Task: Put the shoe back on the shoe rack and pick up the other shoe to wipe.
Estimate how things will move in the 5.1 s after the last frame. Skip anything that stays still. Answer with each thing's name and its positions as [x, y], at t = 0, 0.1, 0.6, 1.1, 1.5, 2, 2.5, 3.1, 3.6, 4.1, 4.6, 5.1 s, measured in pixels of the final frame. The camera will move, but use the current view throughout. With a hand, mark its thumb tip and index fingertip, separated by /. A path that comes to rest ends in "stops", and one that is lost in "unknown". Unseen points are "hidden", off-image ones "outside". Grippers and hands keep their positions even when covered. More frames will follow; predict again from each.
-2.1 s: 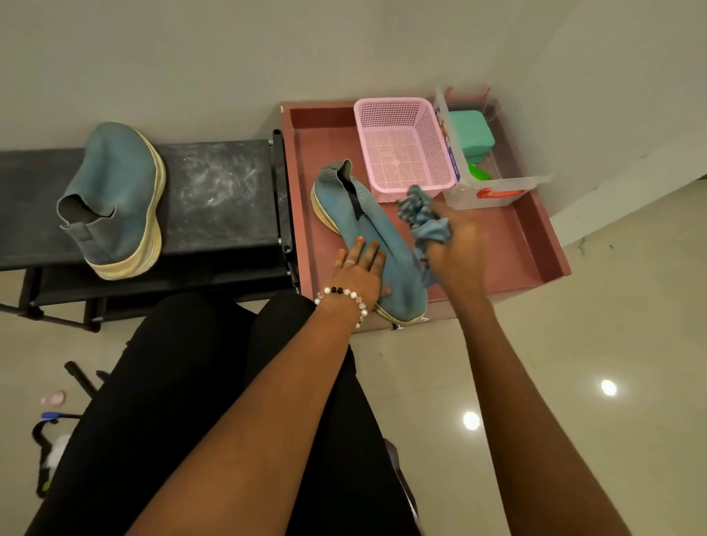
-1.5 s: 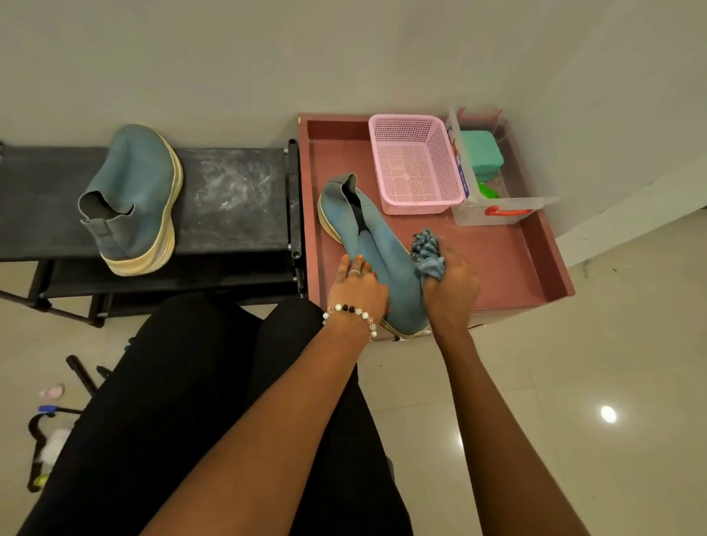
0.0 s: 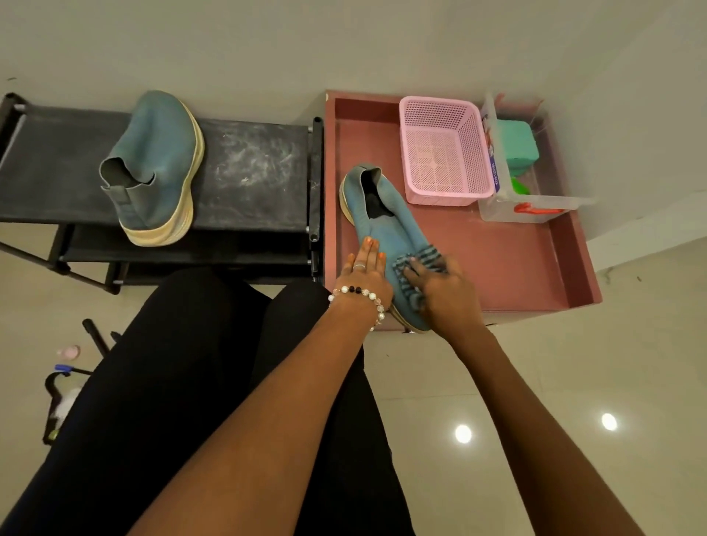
blue striped cloth: [418, 272] [419, 279] [394, 247] [396, 250] [398, 254] [395, 236] [424, 301] [396, 236] [421, 309] [387, 222] [416, 300] [391, 232]
left hand: [377, 279]/[376, 247] [377, 279]/[378, 246] [374, 273]/[377, 243] [379, 278]/[378, 245] [380, 279]/[376, 245] [378, 281]/[375, 247] [398, 295]/[376, 247] [407, 298]/[377, 247] [397, 289]/[378, 246] [407, 297]/[378, 245] [393, 297]/[379, 247] [406, 306]/[379, 245]
right hand: [414, 290]/[407, 262] [415, 295]/[407, 267] [391, 261]/[393, 241] [394, 250]/[395, 234] [404, 263]/[394, 241] [391, 245]/[393, 226] [436, 322]/[421, 288] [401, 242]/[393, 218] [428, 329]/[421, 293] [394, 236]/[382, 205] [412, 309]/[414, 283] [402, 244]/[387, 218]

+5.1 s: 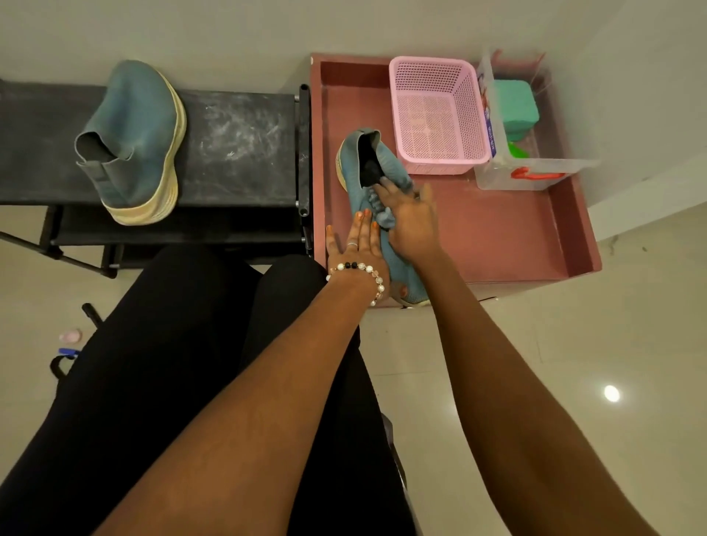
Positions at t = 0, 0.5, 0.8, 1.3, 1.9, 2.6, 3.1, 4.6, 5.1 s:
blue slip-on shoe: [370, 206] [390, 208] [378, 205] [383, 207] [388, 209] [388, 209] [378, 206] [376, 208] [390, 209]
blue striped cloth: [383, 203] [410, 273] [401, 220] [418, 237] [423, 263] [426, 264] [408, 215] [399, 191] [423, 280]
left hand: [399, 279]/[370, 217] [377, 264]/[371, 216] [395, 280]/[370, 218] [399, 281]/[372, 218] [382, 266]/[372, 217] [381, 265]/[371, 217] [395, 278]/[372, 218] [387, 270]/[369, 217] [387, 264]/[371, 214]
right hand: [394, 216]/[379, 189] [410, 279]/[409, 246] [406, 222]/[399, 204] [421, 247]/[409, 233] [425, 269]/[416, 259] [424, 280]/[421, 261] [406, 237]/[402, 207] [394, 211]/[390, 192] [436, 299]/[419, 266]

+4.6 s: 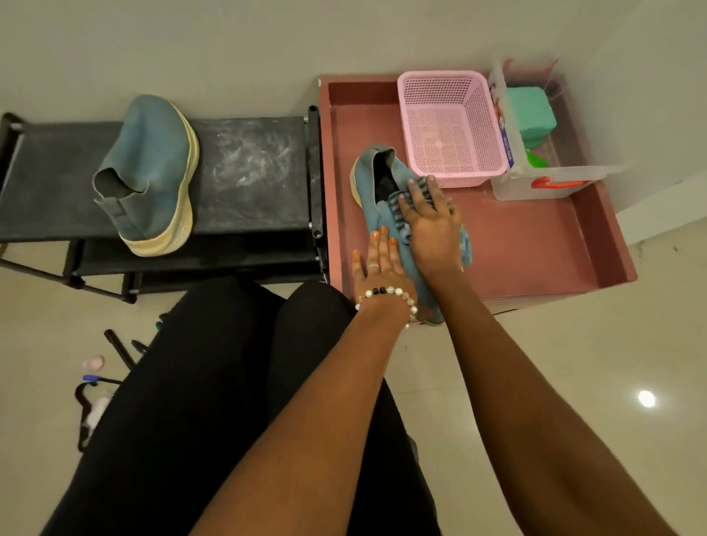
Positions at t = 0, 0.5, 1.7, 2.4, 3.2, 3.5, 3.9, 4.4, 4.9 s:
blue slip-on shoe: [391, 227] [406, 227] [411, 229] [405, 226] [409, 226] [409, 232] [404, 235] [400, 266] [491, 280]
blue striped cloth: [413, 208] [444, 301] [473, 340] [436, 283] [437, 304] [511, 306] [440, 230] [439, 288] [531, 320]
left hand: [405, 290]/[384, 236] [405, 284]/[386, 233] [415, 295]/[388, 233] [396, 273]/[386, 231] [402, 275]/[385, 232] [414, 316]/[383, 240] [386, 278]/[384, 245] [393, 322]/[382, 292] [446, 373]/[445, 286]
right hand: [409, 228]/[404, 209] [459, 321]/[439, 286] [479, 341]/[457, 340] [450, 330]/[428, 294] [457, 339]/[429, 303] [529, 305]/[516, 296] [420, 260]/[439, 226] [416, 301]/[439, 284] [497, 310]/[529, 316]

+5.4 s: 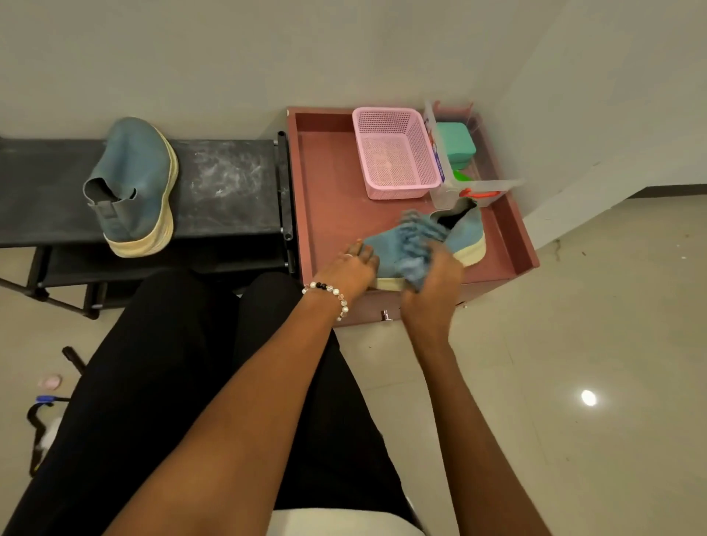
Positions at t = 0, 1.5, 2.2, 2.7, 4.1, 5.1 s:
blue striped cloth: [418, 245] [418, 265] [414, 266] [357, 271] [409, 273] [421, 260]
left hand: [361, 269]/[369, 251] [347, 283]/[352, 248] [335, 278]/[343, 235] [328, 284]/[335, 242] [337, 279]/[336, 238] [376, 305]/[390, 263]
right hand: [410, 275]/[425, 243] [412, 293]/[429, 266] [423, 304]/[424, 264] [359, 305]/[355, 265] [426, 300]/[420, 273] [406, 284]/[418, 261]

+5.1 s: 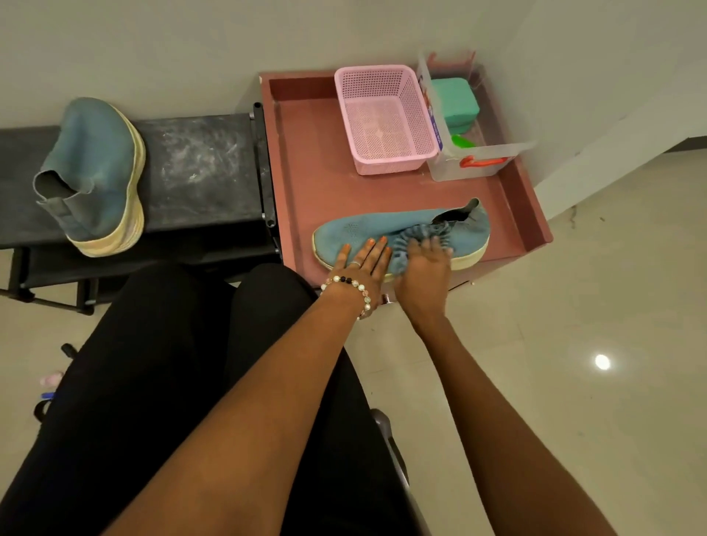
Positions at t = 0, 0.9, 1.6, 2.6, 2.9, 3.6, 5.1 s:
blue striped cloth: [418, 242] [430, 247] [460, 241] [420, 244] [463, 252] [435, 241] [422, 243]
left hand: [370, 294]/[383, 247] [360, 286]/[384, 243] [360, 287]/[383, 242] [356, 295]/[383, 243] [356, 296]/[383, 243] [357, 295]/[383, 243] [365, 294]/[386, 245]
right hand: [402, 269]/[414, 243] [439, 270]/[446, 251] [440, 264]/[456, 250] [422, 270]/[425, 265] [484, 259]/[472, 248] [426, 274]/[422, 265] [404, 261]/[401, 266]

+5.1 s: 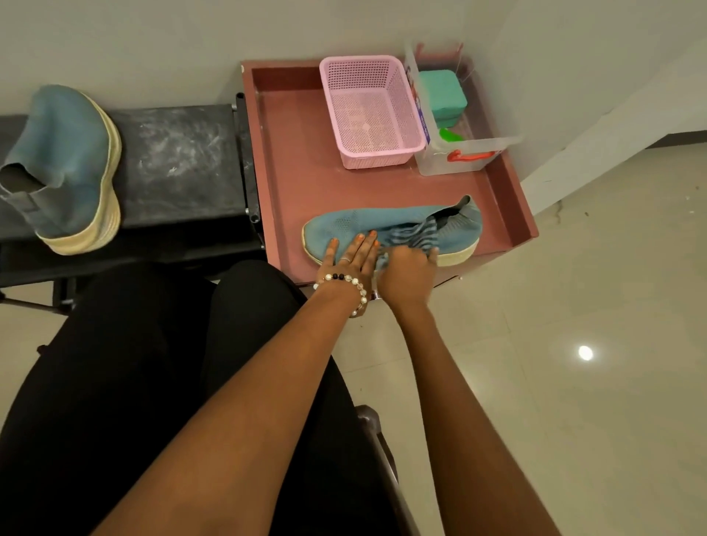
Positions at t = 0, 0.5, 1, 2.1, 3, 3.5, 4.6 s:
blue striped cloth: [409, 239] [502, 223] [440, 240] [458, 246] [448, 246] [412, 269] [448, 240]
left hand: [351, 291]/[373, 241] [351, 277]/[372, 235] [359, 273]/[379, 233] [360, 275]/[379, 233] [355, 281]/[380, 235] [359, 282]/[380, 235] [378, 261]/[389, 214]
right hand: [390, 257]/[388, 262] [503, 230]/[508, 210] [445, 271]/[432, 253] [424, 268]/[422, 259] [459, 268]/[444, 250] [411, 270]/[400, 282] [439, 244]/[422, 241]

